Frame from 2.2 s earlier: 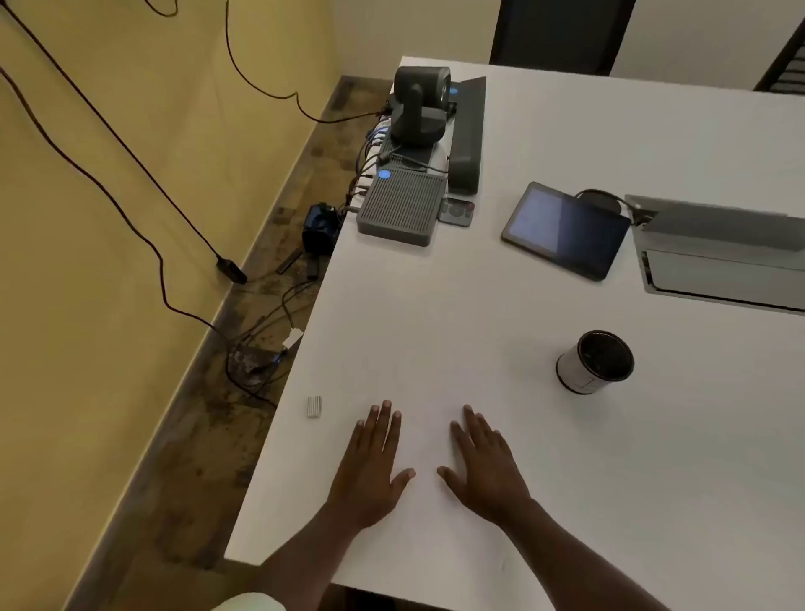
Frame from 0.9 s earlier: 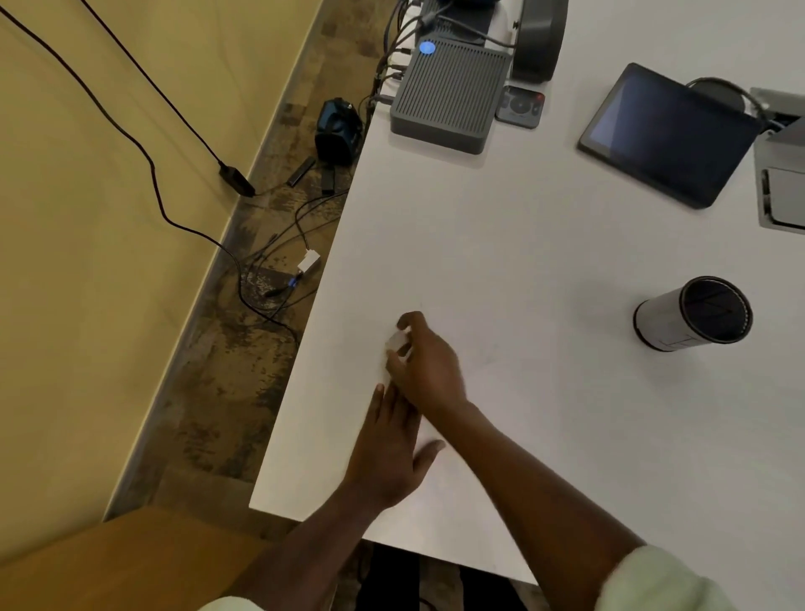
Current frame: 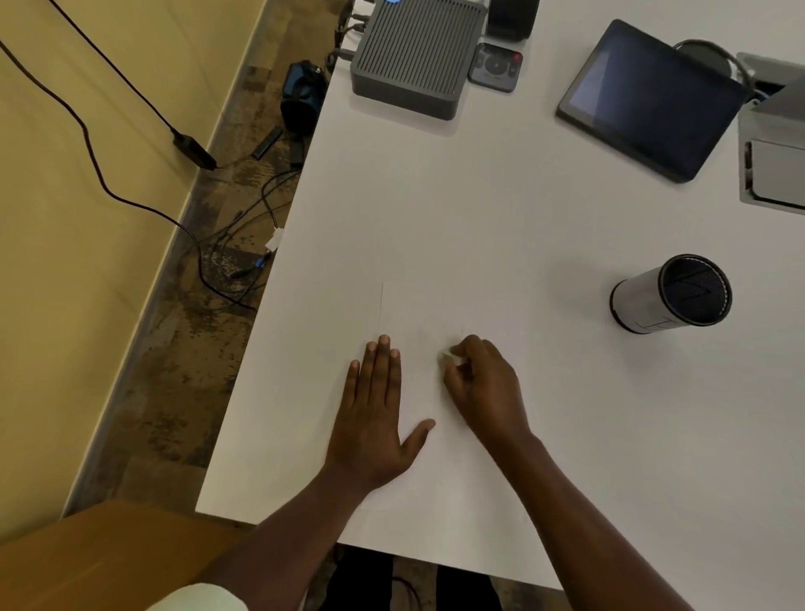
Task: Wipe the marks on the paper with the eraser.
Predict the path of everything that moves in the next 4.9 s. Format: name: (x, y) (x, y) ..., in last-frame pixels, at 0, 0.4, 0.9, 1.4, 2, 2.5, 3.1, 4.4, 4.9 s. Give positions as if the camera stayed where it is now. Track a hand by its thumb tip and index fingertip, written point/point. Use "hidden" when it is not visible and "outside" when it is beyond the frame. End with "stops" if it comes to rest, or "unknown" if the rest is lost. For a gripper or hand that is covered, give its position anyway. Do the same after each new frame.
small white eraser: (450, 359) (431, 365) (433, 358) (420, 379) (456, 356) (421, 388) (473, 355) (423, 355) (430, 313)
right hand: (446, 360)/(452, 356) (427, 368)/(428, 367) (436, 361)/(434, 355) (423, 383)/(421, 380) (458, 360)/(458, 357) (430, 390)/(430, 384) (458, 366)/(461, 364) (427, 365)/(420, 354) (433, 317)/(428, 307)

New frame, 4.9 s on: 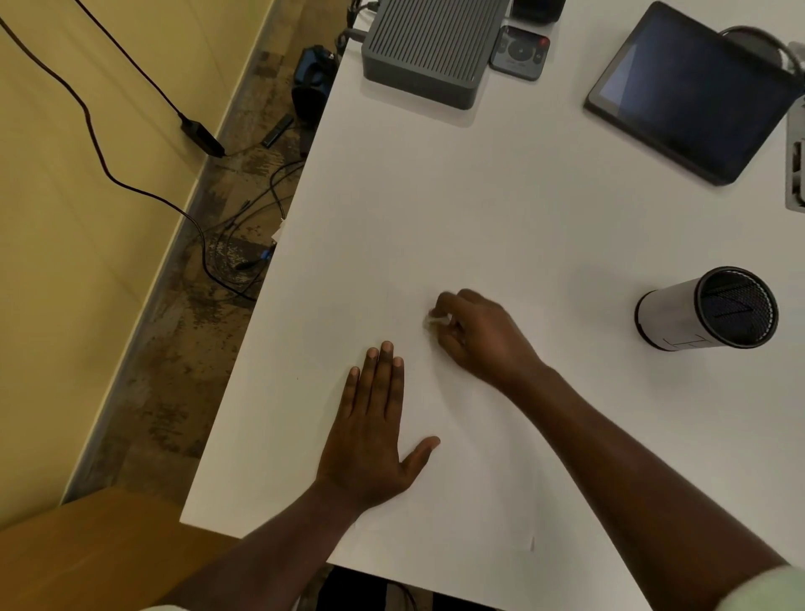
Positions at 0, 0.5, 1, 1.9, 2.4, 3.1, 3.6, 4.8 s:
small white eraser: (438, 320) (452, 320) (424, 367) (450, 353) (464, 316) (478, 330) (460, 335) (467, 356)
right hand: (441, 325)/(436, 314) (454, 324)/(452, 315) (425, 369)/(423, 360) (447, 363)/(446, 354) (462, 329)/(461, 320) (482, 337)/(487, 333) (448, 352)/(448, 348) (470, 357)/(473, 349)

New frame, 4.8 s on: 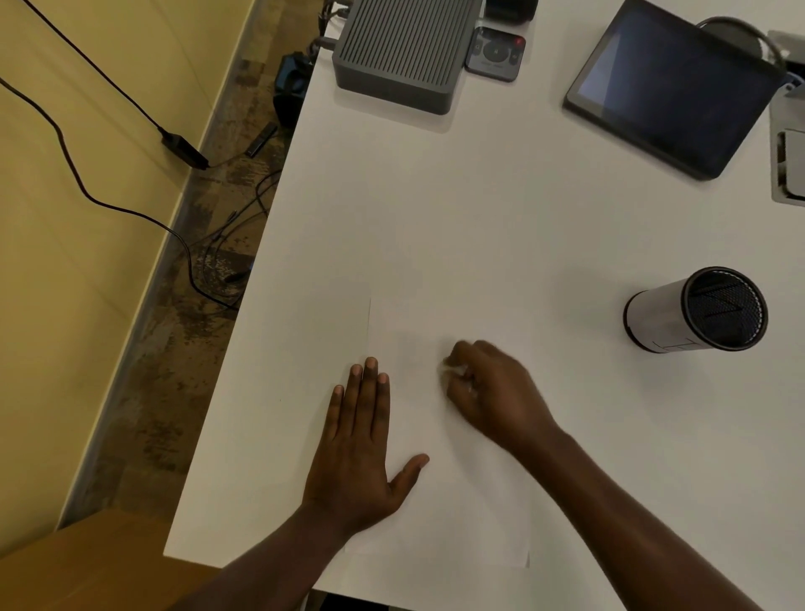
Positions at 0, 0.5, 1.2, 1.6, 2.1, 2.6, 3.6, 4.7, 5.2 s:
small white eraser: (453, 369) (473, 350) (444, 362) (447, 336) (412, 417) (450, 373) (417, 437) (407, 382) (425, 339)
right hand: (456, 370)/(458, 362) (475, 353)/(478, 348) (446, 364)/(450, 359) (443, 344)/(445, 339) (411, 422)/(413, 414) (451, 369)/(457, 368) (430, 438)/(429, 429) (410, 392)/(410, 381) (424, 342)/(424, 335)

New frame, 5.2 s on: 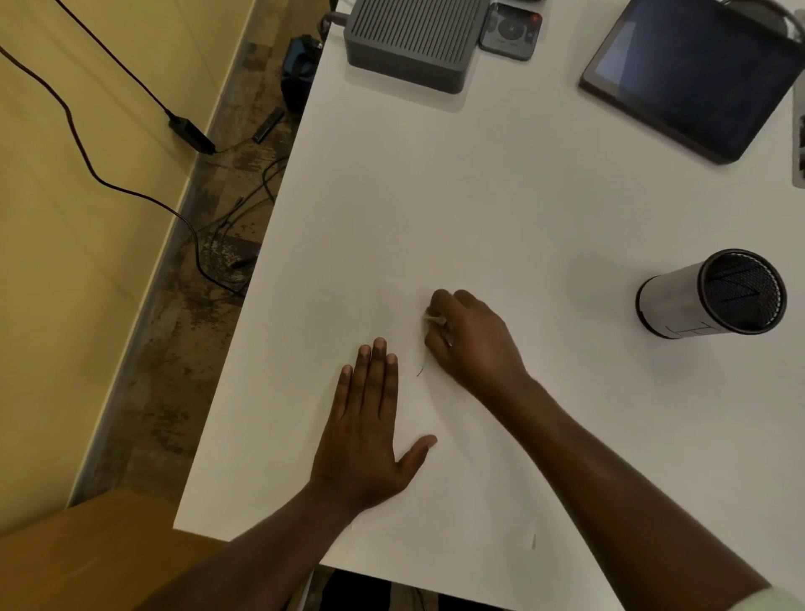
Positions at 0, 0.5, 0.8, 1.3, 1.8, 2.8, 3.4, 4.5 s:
small white eraser: (434, 320) (439, 334) (442, 329) (426, 353) (443, 383) (482, 362) (482, 358) (448, 386)
right hand: (434, 323)/(434, 316) (440, 340)/(440, 333) (440, 332)/(441, 325) (426, 358)/(428, 351) (448, 385)/(451, 377) (494, 365)/(478, 374) (470, 356)/(491, 383) (448, 383)/(454, 380)

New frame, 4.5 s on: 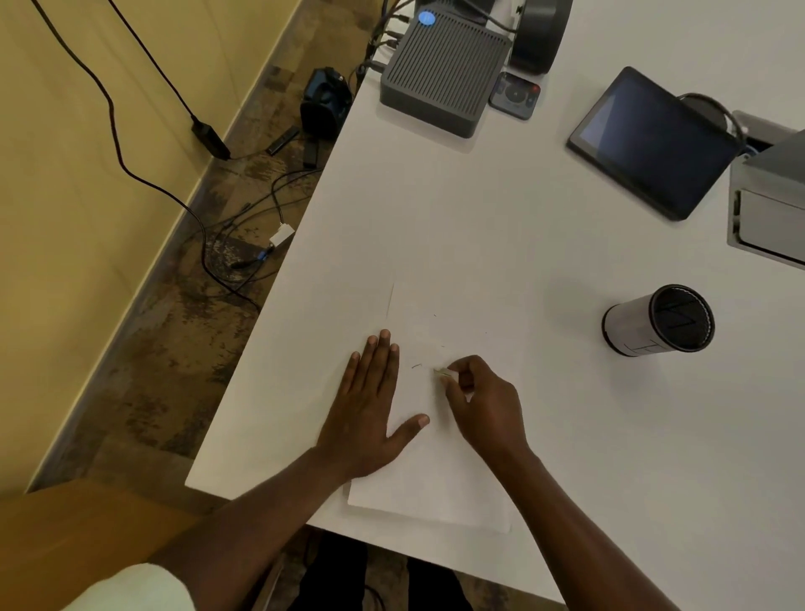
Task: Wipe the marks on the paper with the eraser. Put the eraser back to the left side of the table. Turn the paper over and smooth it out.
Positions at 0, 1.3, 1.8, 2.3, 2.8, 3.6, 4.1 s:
small white eraser: (445, 375) (333, 327) (316, 329) stops
white sheet of paper: (440, 406) (440, 406) (440, 406) (438, 456) (452, 484) (450, 514) (454, 523)
left hand: (424, 413)/(392, 347) (338, 343)/(324, 332) (368, 377)/(327, 361) (402, 447)/(358, 429) (435, 458)/(403, 450) (434, 469)/(421, 432) (448, 462)/(446, 448)
right hand: (445, 373)/(450, 372) (448, 423)/(463, 390) (432, 479)/(446, 418) (430, 535)/(447, 456) (443, 561)/(462, 479) (492, 552)/(516, 480) (488, 558)/(524, 490)

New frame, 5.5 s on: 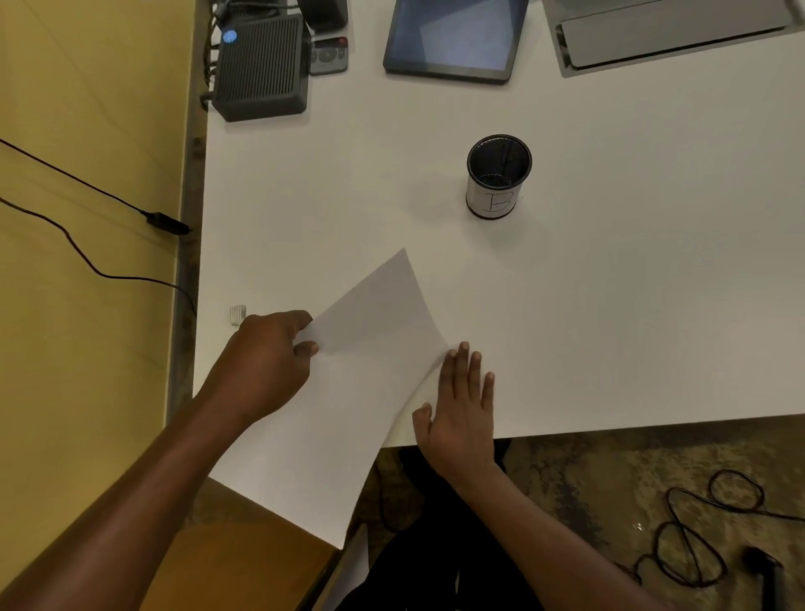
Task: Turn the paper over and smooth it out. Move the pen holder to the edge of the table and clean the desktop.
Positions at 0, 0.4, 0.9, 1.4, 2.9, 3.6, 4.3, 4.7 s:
white sheet of paper: (342, 393) (349, 369) (341, 364) (333, 370) (314, 304) stops
black and white cylindrical pen holder: (498, 176) (498, 176) (498, 176) (498, 176) (498, 176) (496, 179) (416, 387) (443, 489)
left hand: (307, 337)/(311, 335) (315, 318)/(315, 307) (311, 318)/(312, 310) (297, 319)/(296, 305) (327, 338)/(291, 309) (391, 336)/(337, 309) (458, 404)/(396, 370) (487, 506)/(422, 471)
right hand: (422, 408)/(447, 351) (358, 463)/(361, 394) (381, 390)/(412, 334) (411, 397)/(435, 347) (432, 394)/(452, 337) (502, 207)/(510, 195) (463, 400)/(434, 346) (476, 372)/(476, 306)

